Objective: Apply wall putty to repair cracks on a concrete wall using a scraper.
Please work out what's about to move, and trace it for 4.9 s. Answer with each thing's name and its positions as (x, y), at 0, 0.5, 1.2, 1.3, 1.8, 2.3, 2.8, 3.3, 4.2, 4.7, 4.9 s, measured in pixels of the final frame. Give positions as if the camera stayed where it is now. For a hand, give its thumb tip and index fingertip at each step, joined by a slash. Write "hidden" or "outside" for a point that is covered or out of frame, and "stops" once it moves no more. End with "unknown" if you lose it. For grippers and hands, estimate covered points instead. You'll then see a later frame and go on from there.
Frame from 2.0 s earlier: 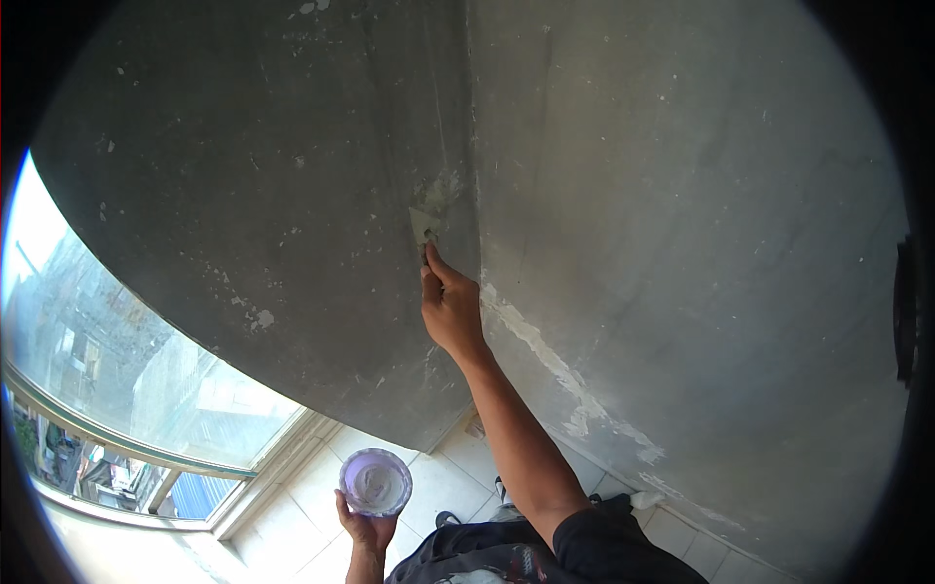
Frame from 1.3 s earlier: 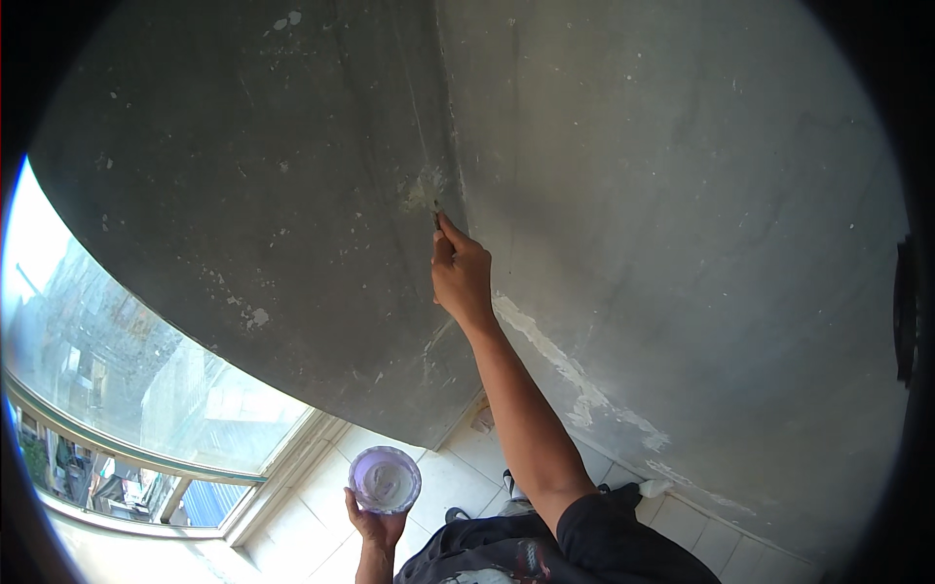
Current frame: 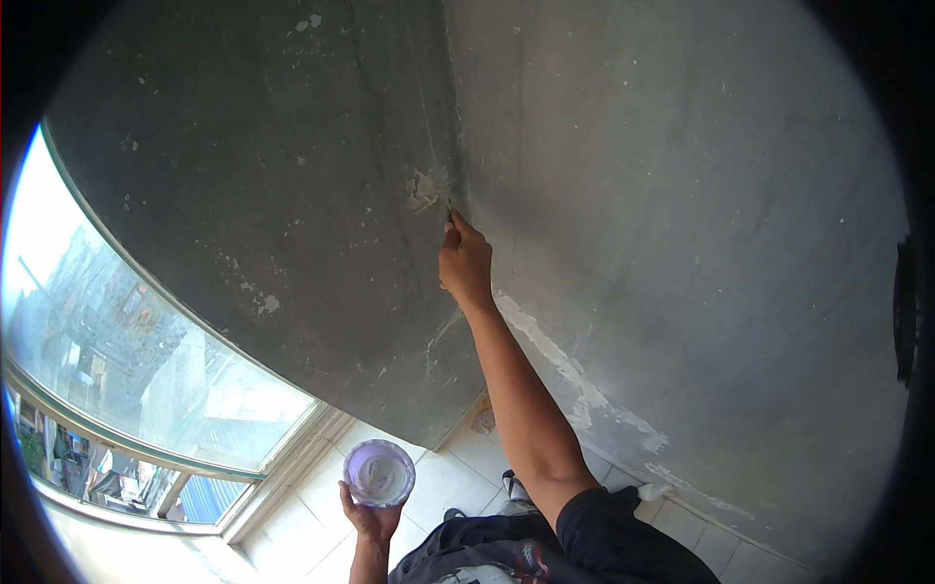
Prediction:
metal putty scraper: (450, 213) (419, 241) (390, 245) (418, 229) (419, 234) (421, 234) (408, 254) (419, 245) (524, 396) (526, 379) (549, 382)
right hand: (449, 222)/(451, 202) (424, 253)/(415, 240) (389, 265)/(387, 240) (415, 253)/(412, 230) (423, 252)/(418, 236) (429, 249)/(422, 235) (417, 271)/(409, 255) (421, 262)/(415, 246) (535, 401)/(530, 402) (542, 394)/(529, 413) (544, 400)/(531, 419)

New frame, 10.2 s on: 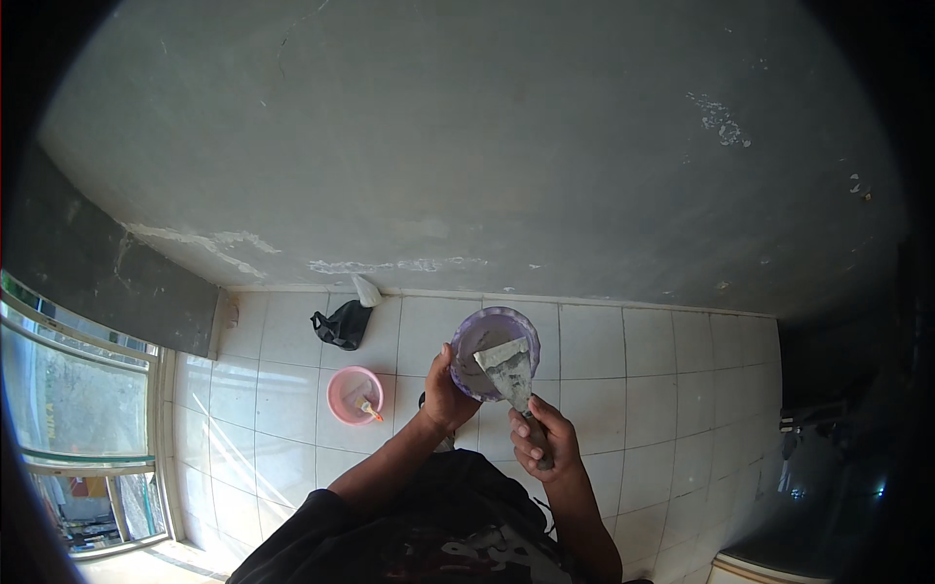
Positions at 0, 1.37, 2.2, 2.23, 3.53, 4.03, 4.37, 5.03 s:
purple bowl of putty: (494, 353) (345, 279) (339, 263) (340, 263) (345, 263) (399, 213) (416, 206) (397, 249)
metal putty scraper: (519, 397) (533, 49) (525, 36) (525, 37) (516, 64) (491, 163) (502, 184) (565, 66)
left hand: (445, 346)/(489, 334) (299, 290)/(337, 264) (298, 267)/(336, 250) (299, 266)/(336, 249) (301, 268)/(339, 251) (347, 208)/(393, 200) (365, 195)/(414, 192) (352, 244)/(395, 234)
right hand: (538, 399)/(525, 406) (540, 58)/(519, 49) (522, 50)/(527, 23) (520, 51)/(525, 24) (523, 84)/(520, 55) (509, 159)/(483, 161) (518, 176)/(494, 176) (553, 75)/(566, 56)

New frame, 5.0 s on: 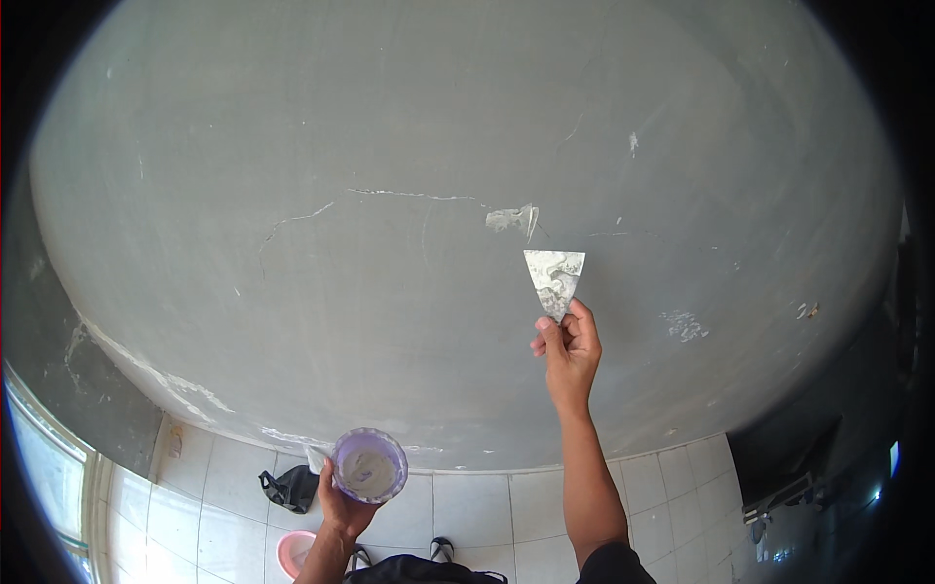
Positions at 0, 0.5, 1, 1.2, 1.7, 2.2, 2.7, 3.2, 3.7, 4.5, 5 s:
purple bowl of putty: (368, 466) (355, 468) (342, 468) (334, 467) (340, 474) (331, 472) (328, 472) (320, 472) (312, 469) (331, 467) (320, 467)
metal putty scraper: (555, 307) (534, 250) (526, 285) (541, 302) (545, 248) (546, 284) (500, 278) (544, 246) (557, 278) (554, 263) (546, 266)
left hand: (323, 459)/(364, 447) (312, 464)/(350, 451) (299, 464)/(336, 451) (291, 464)/(328, 450) (297, 469)/(334, 457) (288, 468)/(325, 455) (286, 467)/(323, 455) (277, 467)/(315, 455) (268, 465)/(305, 452) (289, 460)/(326, 450) (278, 460)/(317, 451)
right hand: (543, 319)/(557, 292) (527, 277)/(534, 243) (523, 320)/(528, 278) (536, 336)/(543, 293) (557, 292)/(542, 244) (539, 324)/(547, 277) (486, 314)/(504, 272) (535, 281)/(548, 235) (544, 306)/(564, 268) (545, 299)/(560, 256) (539, 301)/(555, 262)

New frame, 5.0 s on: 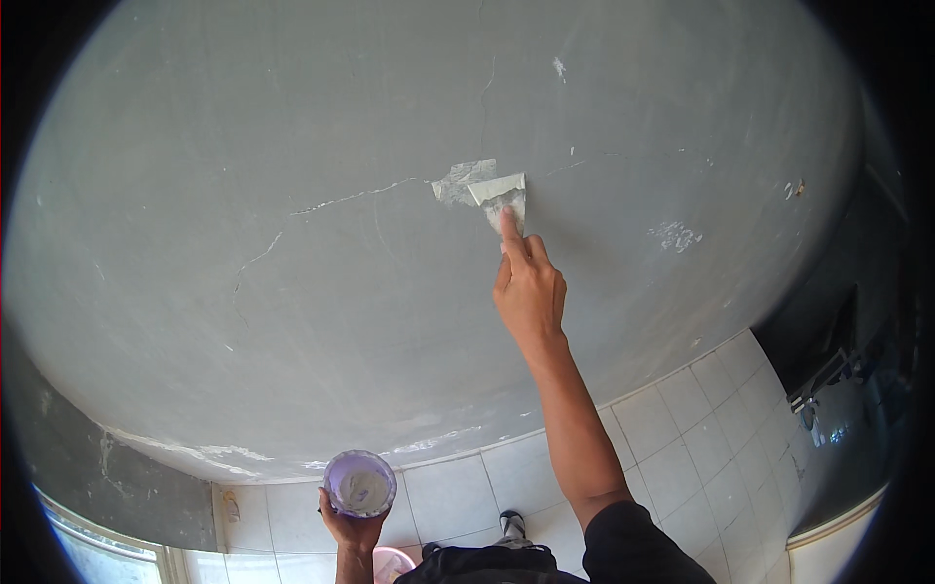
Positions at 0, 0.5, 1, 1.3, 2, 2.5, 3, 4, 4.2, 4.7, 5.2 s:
purple bowl of putty: (359, 485) (361, 486) (363, 487) (359, 484) (348, 488) (347, 499) (335, 499) (331, 504) (329, 505) (324, 516) (321, 496)
metal putty scraper: (505, 222) (493, 207) (504, 253) (479, 204) (460, 261) (438, 236) (453, 225) (435, 281) (447, 257) (427, 216) (431, 263)
right hand: (510, 259)/(512, 215) (503, 249)/(498, 199) (510, 285)/(504, 238) (481, 243)/(482, 194) (462, 288)/(469, 243) (432, 265)/(451, 228) (436, 251)/(460, 222) (424, 293)/(443, 265) (433, 279)/(445, 241) (426, 246)/(423, 200) (437, 295)/(430, 251)

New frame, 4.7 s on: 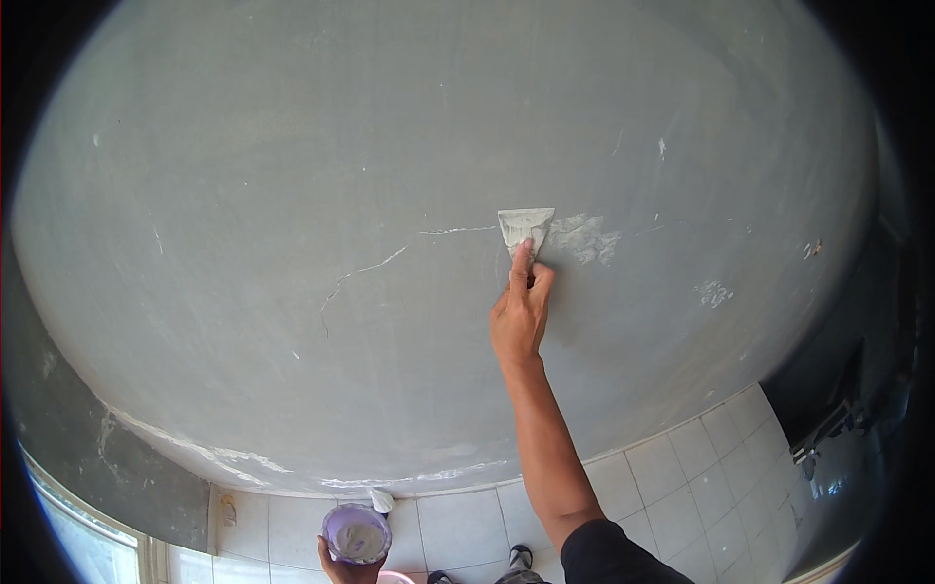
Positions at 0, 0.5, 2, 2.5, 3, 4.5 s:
purple bowl of putty: (356, 534) (359, 514) (368, 518) (360, 520) (349, 538) (402, 543)
metal putty scraper: (524, 253) (522, 296) (532, 244) (529, 254) (532, 262) (431, 570)
left hand: (316, 538)/(349, 519) (317, 521)/(351, 500) (326, 522)/(359, 503) (318, 526)/(353, 504) (310, 551)/(340, 524) (384, 574)/(368, 531)
right hand: (515, 280)/(527, 237) (521, 327)/(526, 285) (532, 279)/(535, 239) (530, 287)/(531, 248) (536, 292)/(529, 255) (443, 572)/outside

